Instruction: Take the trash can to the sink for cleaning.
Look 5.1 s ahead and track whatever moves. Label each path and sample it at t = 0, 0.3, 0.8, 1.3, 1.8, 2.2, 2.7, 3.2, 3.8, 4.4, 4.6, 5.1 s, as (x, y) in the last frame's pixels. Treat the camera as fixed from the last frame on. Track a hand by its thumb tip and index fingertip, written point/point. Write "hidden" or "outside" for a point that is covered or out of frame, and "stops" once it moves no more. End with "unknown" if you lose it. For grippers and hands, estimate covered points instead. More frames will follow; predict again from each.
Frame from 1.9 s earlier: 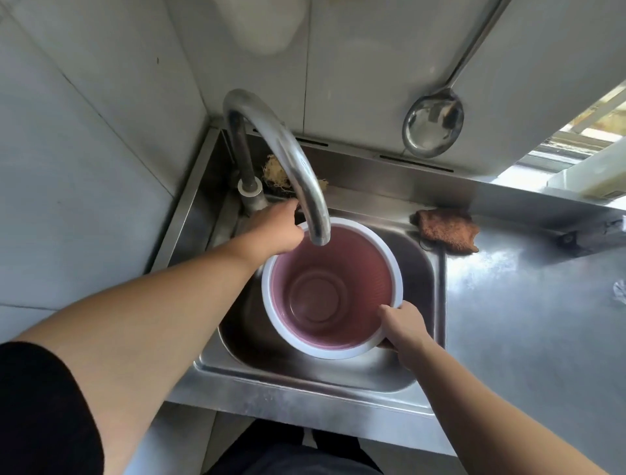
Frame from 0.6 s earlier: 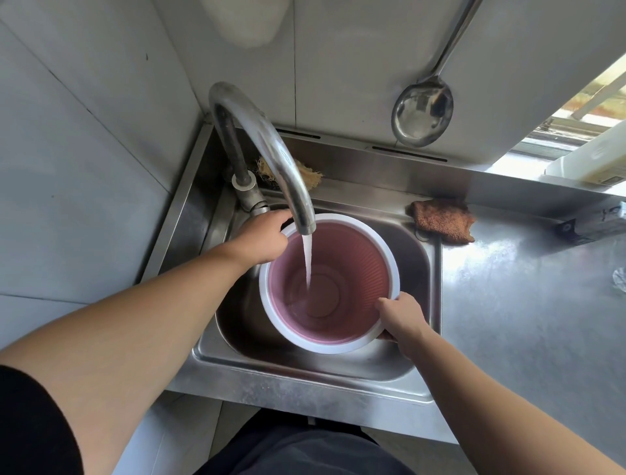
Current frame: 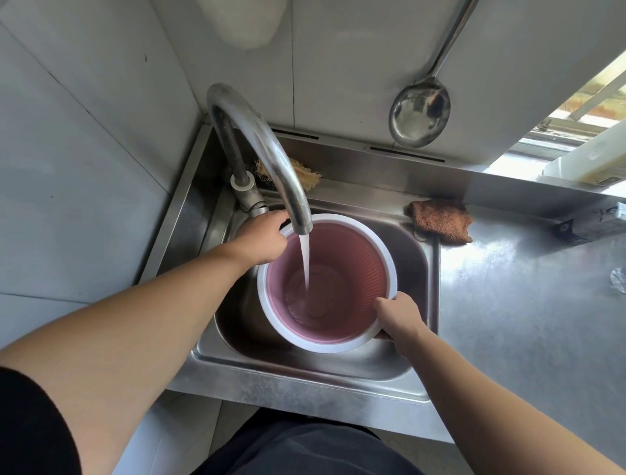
pink trash can with white rim: (328, 283) (327, 283) (327, 283) (327, 283) (327, 283) (326, 284) (327, 284) (327, 284) (331, 282) (348, 275) (331, 284) (333, 273)
metal faucet lever: (270, 221) (271, 221) (271, 221) (271, 221) (271, 220) (269, 207) (263, 201) (268, 205) (274, 212) stops
left hand: (282, 232)/(294, 211) (282, 233)/(294, 212) (281, 233)/(294, 213) (281, 233)/(293, 214) (286, 231)/(292, 216) (289, 215)/(283, 219) (275, 190)/(268, 199) (286, 215)/(274, 226) (271, 234)/(273, 255) (274, 220)/(282, 240) (256, 231)/(260, 243) (258, 220)/(268, 235)
right hand: (378, 309)/(370, 306) (378, 309)/(370, 305) (379, 308)/(371, 306) (378, 308)/(368, 305) (378, 307)/(370, 305) (378, 306)/(369, 305) (377, 306)/(368, 305) (378, 307)/(369, 305) (394, 270)/(388, 299) (426, 256)/(423, 292) (408, 261)/(407, 295) (412, 251)/(410, 287)

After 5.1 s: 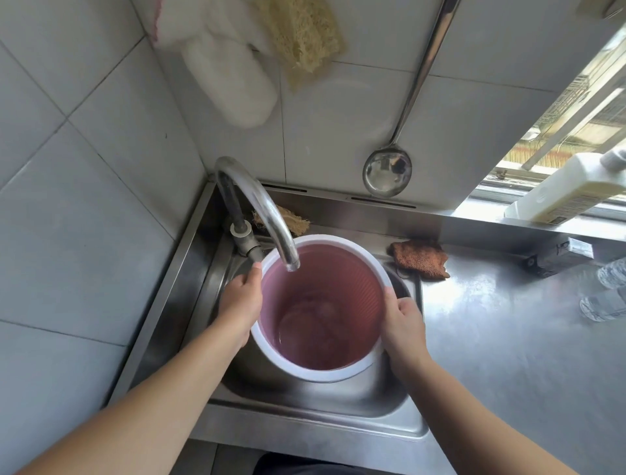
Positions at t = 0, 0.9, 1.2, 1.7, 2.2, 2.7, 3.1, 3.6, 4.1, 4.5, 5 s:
pink trash can with white rim: (322, 308) (324, 322) (308, 314) (326, 309) (328, 309) (327, 311) (332, 319) (327, 324) (316, 325) (317, 314) (360, 306)
left hand: (254, 262)/(263, 276) (254, 281)/(263, 296) (238, 271)/(247, 287) (256, 268)/(263, 284) (255, 272)/(266, 291) (253, 275)/(266, 294) (256, 283)/(270, 301) (253, 287)/(267, 309) (242, 287)/(257, 311) (243, 278)/(259, 297) (266, 286)/(297, 295)
right hand: (389, 285)/(390, 318) (389, 294)/(391, 324) (375, 287)/(374, 317) (391, 283)/(396, 316) (391, 277)/(394, 308) (389, 278)/(392, 308) (393, 285)/(398, 315) (390, 291)/(392, 320) (380, 294)/(381, 324) (382, 279)/(383, 310) (425, 238)/(441, 277)

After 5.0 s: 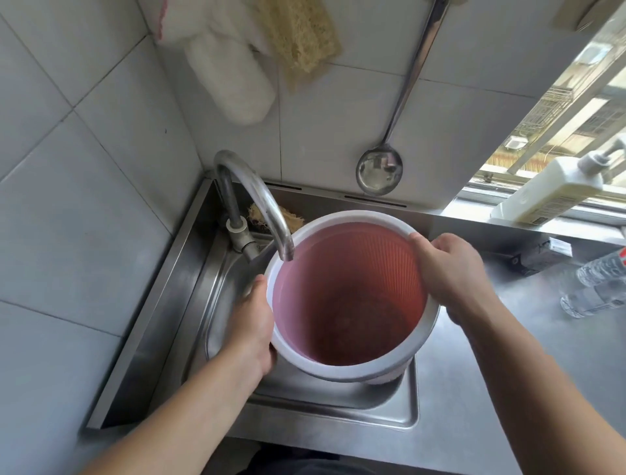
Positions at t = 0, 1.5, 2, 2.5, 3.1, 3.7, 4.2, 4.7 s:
pink trash can with white rim: (352, 296) (380, 333) (377, 336) (379, 346) (387, 342) (356, 317) (333, 298) (317, 313)
right hand: (414, 230)/(428, 267) (359, 251)/(359, 254) (351, 263)/(347, 267) (331, 261)/(327, 261) (328, 256)/(332, 261) unknown

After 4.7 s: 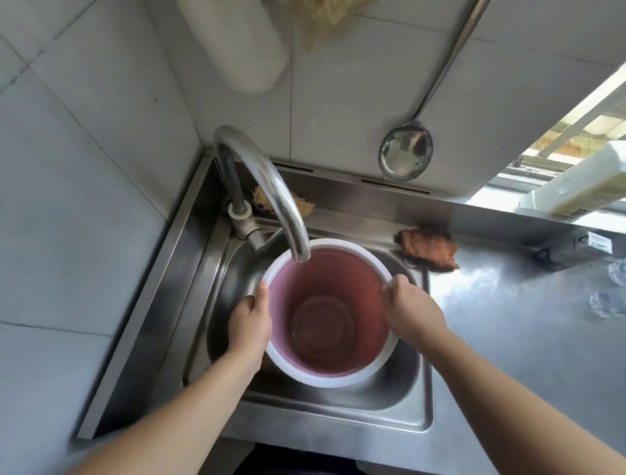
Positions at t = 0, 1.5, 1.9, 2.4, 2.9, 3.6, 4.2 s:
brown cleaning cloth: (428, 248) (423, 241) (421, 233) (343, 274) (334, 254) (292, 308) (343, 346)
left hand: (261, 280)/(273, 301) (273, 273)/(276, 287) (272, 279)/(282, 292) (270, 284)/(278, 295) (274, 285)/(288, 297) (264, 282)/(278, 291) (276, 275)/(282, 305)
right hand: (387, 283)/(393, 298) (417, 254)/(420, 239) (410, 247)/(403, 259) (354, 269)/(342, 266) (312, 232)/(319, 259) (283, 317)/(279, 328) (349, 353)/(356, 350)

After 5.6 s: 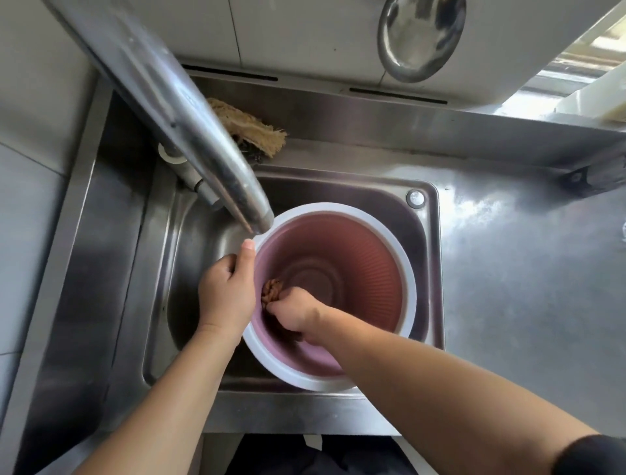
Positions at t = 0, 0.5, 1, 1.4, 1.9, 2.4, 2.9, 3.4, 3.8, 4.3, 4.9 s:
pink trash can with white rim: (327, 296) (329, 296) (330, 297) (328, 298) (324, 306) (329, 307) (330, 307) (339, 306) (337, 305) (329, 304) (340, 310)
brown cleaning cloth: (274, 293) (306, 284) (331, 278) (292, 282) (301, 318) (294, 302) (295, 309) (296, 317) (292, 286) (312, 260) (298, 330)
left hand: (245, 239)/(256, 275) (247, 243)/(254, 277) (246, 251)/(260, 272) (246, 248)/(261, 271) (245, 250)/(253, 284) (257, 245)/(259, 280) (255, 245)/(252, 285) (267, 241)/(264, 281) (265, 241)/(269, 276) (254, 246)/(258, 280) (263, 247)/(259, 290)
right hand: (271, 307)/(266, 308) (298, 273)/(309, 269) (304, 266)/(325, 269) (285, 304)/(280, 279) (308, 322)/(298, 310) (301, 311)/(295, 303) (331, 292)/(337, 281) (301, 326)/(302, 329) (288, 293)/(294, 287) (319, 264)/(319, 254) (287, 317)/(288, 324)

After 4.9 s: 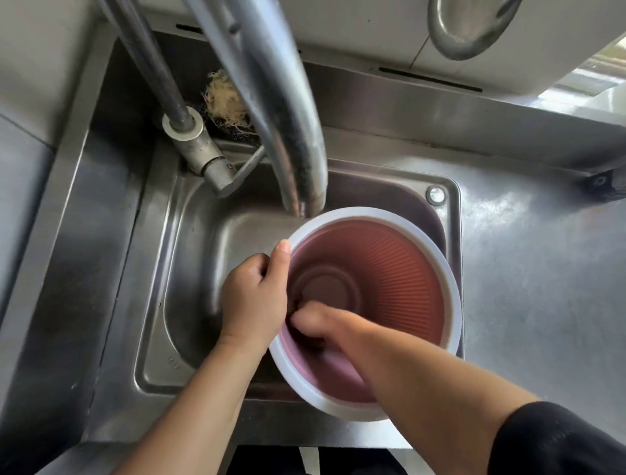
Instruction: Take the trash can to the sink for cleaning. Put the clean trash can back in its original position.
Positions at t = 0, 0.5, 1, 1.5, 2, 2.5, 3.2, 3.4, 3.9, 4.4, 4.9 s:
pink trash can with white rim: (362, 312) (350, 310) (344, 311) (336, 312) (348, 308) (360, 331) (383, 368) (453, 433) outside outside outside
brown cleaning cloth: (303, 331) (294, 330) (403, 268) (451, 162) (460, 165) (460, 165) (460, 165) (460, 165) (460, 165) hidden hidden
left hand: (279, 239)/(272, 286) (268, 235)/(272, 279) (264, 241)/(271, 284) (252, 245)/(265, 281) (264, 250)/(268, 289) (291, 279)/(276, 317) (370, 274)/(299, 295) (516, 366)/(375, 323) unknown
right hand: (294, 316)/(293, 324) (290, 350)/(280, 316) (438, 302)/(437, 290) (457, 180)/(476, 172) (447, 212)/(469, 163) (471, 436)/(490, 453) outside outside outside outside outside

